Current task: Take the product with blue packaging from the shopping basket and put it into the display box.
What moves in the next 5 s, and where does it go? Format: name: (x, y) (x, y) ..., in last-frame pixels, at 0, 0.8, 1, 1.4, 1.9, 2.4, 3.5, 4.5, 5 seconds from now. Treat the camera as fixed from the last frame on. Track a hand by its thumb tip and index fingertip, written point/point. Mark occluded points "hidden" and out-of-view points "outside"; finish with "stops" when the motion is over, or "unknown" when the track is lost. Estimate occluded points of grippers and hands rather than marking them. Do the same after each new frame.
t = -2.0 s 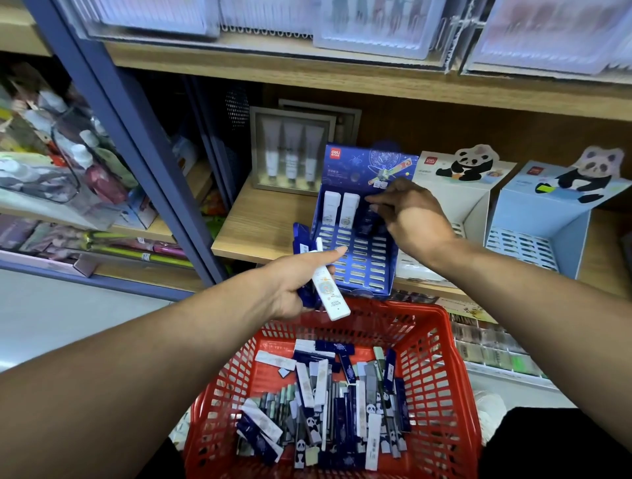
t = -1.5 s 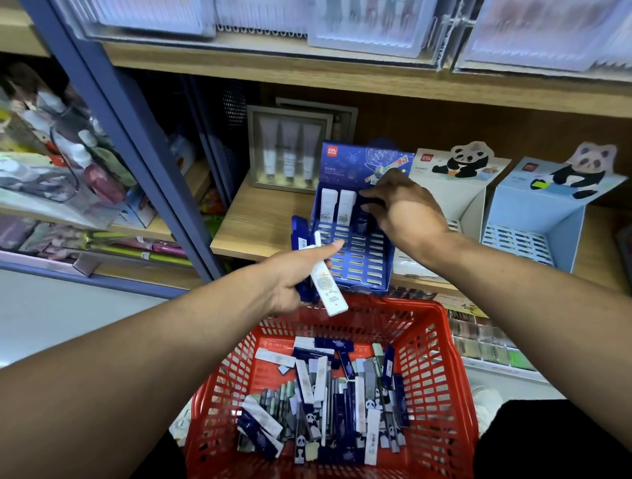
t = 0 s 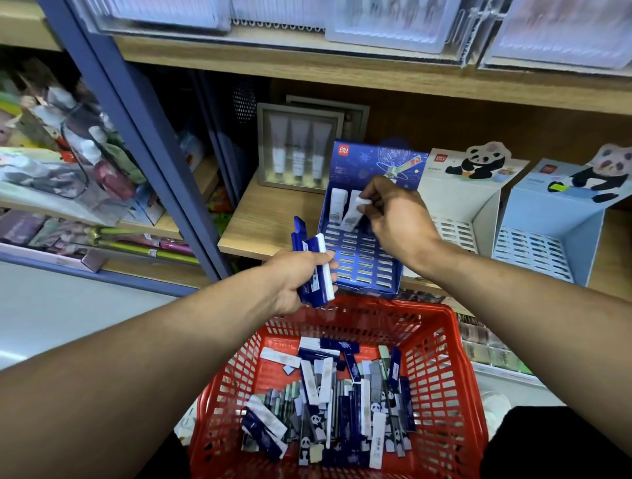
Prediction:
white slim pack: (325, 268) (328, 279) (337, 271) (354, 247) (344, 228) (341, 209) (357, 213) stops
blue slim pack: (315, 272) (319, 283) (326, 273) (324, 265) (290, 251) (314, 274) (334, 263) (397, 216) (393, 218)
blue slim pack: hidden hidden (314, 253) (313, 245) hidden hidden (316, 251) (329, 261) (337, 262)
blue slim pack: hidden hidden hidden hidden hidden hidden (304, 253) (317, 266) (323, 265)
left hand: (333, 257)/(334, 262) (332, 273)/(336, 275) (347, 261)/(346, 257) (345, 251)/(344, 250) (303, 238)/(308, 239) (318, 263)/(325, 264) (340, 257)/(340, 246) (339, 256)/(342, 255) (345, 258)/(349, 256)
right hand: (372, 205)/(364, 200) (363, 210)/(364, 193) (334, 229)/(342, 229) (363, 217)/(361, 215) (358, 221)/(357, 217) (345, 198)/(345, 189) (326, 233)/(332, 237) (400, 210)/(397, 203) (412, 206)/(395, 198)

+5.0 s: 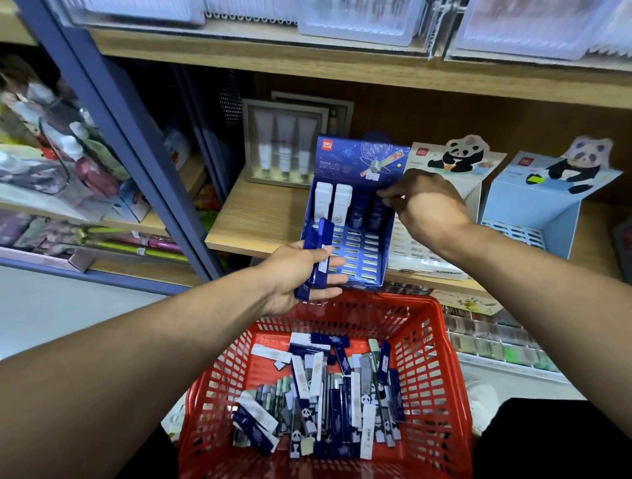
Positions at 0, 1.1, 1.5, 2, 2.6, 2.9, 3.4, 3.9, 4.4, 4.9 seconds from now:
blue slim pack: (322, 255) (364, 210) (358, 216) stops
blue slim pack: (308, 259) (309, 274) (317, 260) (322, 257) (362, 236) (382, 215) (378, 218) (375, 220) (376, 214) (376, 214)
left hand: (329, 251)/(334, 249) (311, 260)/(323, 256) (320, 255)/(321, 246) (327, 247)/(330, 246) (342, 247)/(339, 245) (341, 310)/(343, 263) (338, 313)/(343, 264) (336, 320)/(342, 266) (330, 362)/(318, 356) (320, 390)/(286, 372)
right hand: (395, 199)/(379, 191) (377, 208)/(371, 197) (364, 213)/(354, 204) (372, 203)/(362, 196) (371, 210)/(378, 198) (390, 213)/(390, 207) (392, 203)/(381, 198) (392, 208)/(381, 203) (342, 343)/(350, 339) (328, 425)/(364, 376)

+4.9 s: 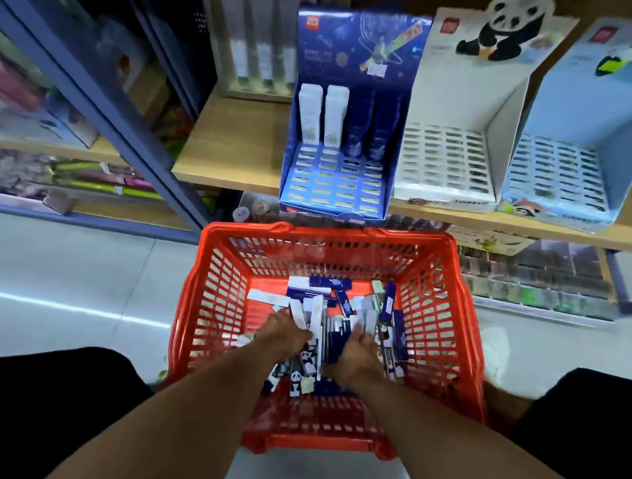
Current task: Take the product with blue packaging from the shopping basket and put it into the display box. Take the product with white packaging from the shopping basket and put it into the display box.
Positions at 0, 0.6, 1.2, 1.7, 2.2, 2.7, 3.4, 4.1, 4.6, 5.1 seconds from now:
bunch of blue, white and panda packs: hidden hidden (312, 330) (300, 332) (320, 325) (321, 338) (310, 329) (306, 320) (302, 332) (286, 306)
blue slim pack: hidden hidden hidden hidden (343, 302) (344, 302) hidden hidden (346, 301) (336, 252)
white slim pack: hidden hidden hidden hidden hidden (334, 345) (318, 341) (317, 310) (316, 326) (299, 316)
left hand: (316, 333)/(282, 315) (333, 330)/(305, 307) (321, 323)/(301, 311) (301, 313)/(289, 313) (322, 263)/(329, 294) (343, 300)/(340, 317) (323, 285)/(315, 309) (316, 284)/(311, 302) (310, 292)/(322, 305) (316, 268)/(334, 281)
right hand: (325, 366)/(364, 320) (334, 362)/(363, 332) (334, 354)/(342, 351) (337, 341)/(345, 339) (324, 317)/(332, 321) (332, 325)/(329, 321) (302, 310)/(325, 299) (323, 355)/(331, 302) (322, 307)/(328, 321) (298, 265)/(309, 261)

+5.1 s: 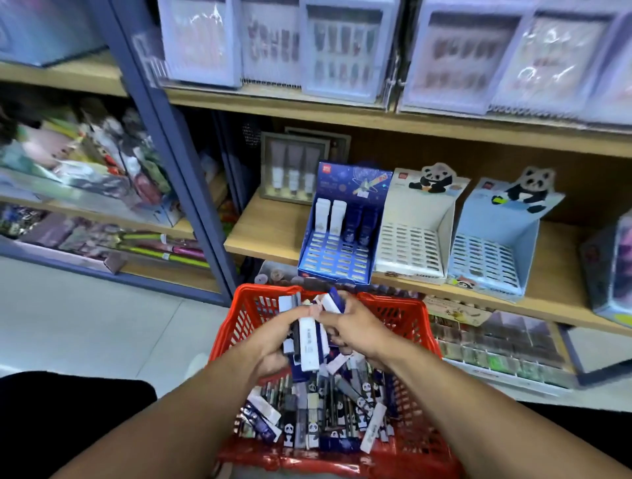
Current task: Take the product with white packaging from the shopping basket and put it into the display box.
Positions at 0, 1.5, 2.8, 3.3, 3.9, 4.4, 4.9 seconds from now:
bunch of blue, white and panda packs: (301, 336) (315, 272) (302, 267) (303, 265) (305, 267) (296, 273) (294, 269)
blue slim pack: (336, 300) (354, 253) (349, 231) (348, 229) (346, 230) (344, 232) hidden
white slim pack: hidden (336, 255) (321, 250) (322, 248) (334, 248) (333, 217) (334, 218)
white slim pack: (309, 344) (323, 282) (312, 271) (314, 270) (316, 275) (307, 276) (305, 273)
left hand: (322, 311)/(334, 321) (339, 254)/(339, 257) (324, 249)/(322, 253) (325, 248)/(324, 253) (332, 250)/(334, 254) (318, 257)/(314, 262) (316, 254)/(313, 258)
right hand: (311, 307)/(317, 306) (333, 213)/(337, 230) (347, 223)/(352, 218) (364, 216)/(354, 209) (331, 228)/(335, 228) (342, 210)/(343, 208) (339, 215)/(336, 211)

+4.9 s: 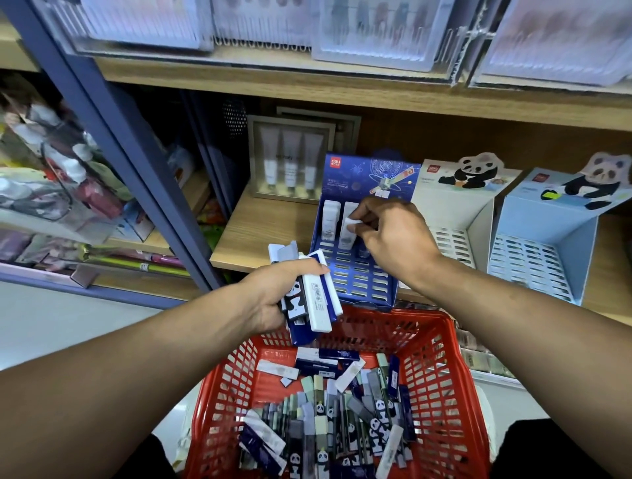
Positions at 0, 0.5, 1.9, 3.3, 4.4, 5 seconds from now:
bunch of blue, white and panda packs: (301, 296) (302, 295) (285, 297) (286, 299) (314, 290) (309, 294)
white slim pack: (330, 284) (331, 281) (329, 240) (329, 231) stops
white slim pack: (316, 300) (317, 300) (300, 300) (302, 306) (345, 284) (373, 260)
left hand: (330, 278)/(324, 280) (331, 273)/(327, 275) (308, 273)/(302, 274) (315, 281)/(305, 279) (348, 253)/(350, 259) (341, 274)/(331, 275)
right hand: (355, 223)/(352, 220) (359, 224)/(353, 214) (348, 228)/(341, 233) (336, 224)/(327, 219) (330, 284)/(329, 253) (357, 255)/(368, 244)

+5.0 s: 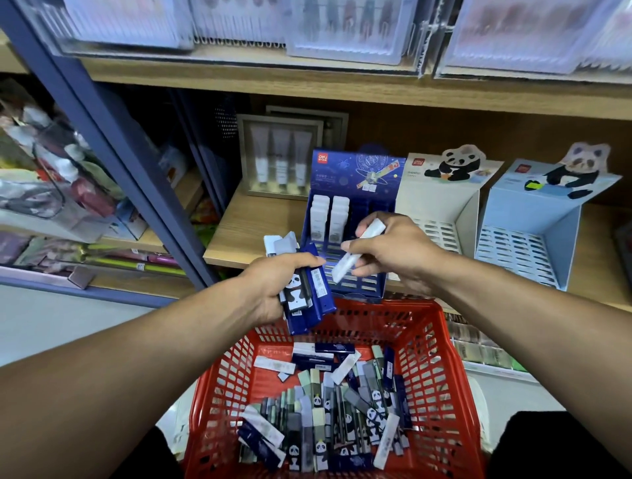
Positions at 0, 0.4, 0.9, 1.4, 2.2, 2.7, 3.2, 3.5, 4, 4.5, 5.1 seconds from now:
bunch of blue, white and panda packs: (298, 286) (292, 286) (291, 287) (288, 286) (295, 283) (306, 292) (307, 292) (308, 291) stops
white slim pack: (357, 251) (344, 238) (336, 232) stops
blue slim pack: (319, 282) (315, 283) (314, 283) (311, 282) (320, 279) (375, 268) (380, 243) (380, 241) (376, 239) stops
left hand: (329, 266)/(321, 268) (322, 266)/(314, 269) (320, 264)/(311, 267) (320, 265)/(310, 268) (327, 260)/(327, 261) (342, 269)/(337, 272) (346, 264)/(338, 274) (345, 268)/(339, 272) (341, 269)/(337, 272) (333, 269)/(338, 271) (340, 268)/(341, 269)
right hand: (344, 247)/(355, 236) (337, 227)/(341, 235) (342, 221)/(341, 211) (340, 217)/(337, 214) (309, 238)/(315, 251) (383, 237)/(379, 238) (391, 225)/(388, 221) (388, 223)/(386, 214) (376, 226)/(377, 220) (377, 222)/(372, 217) (375, 221)/(376, 220)

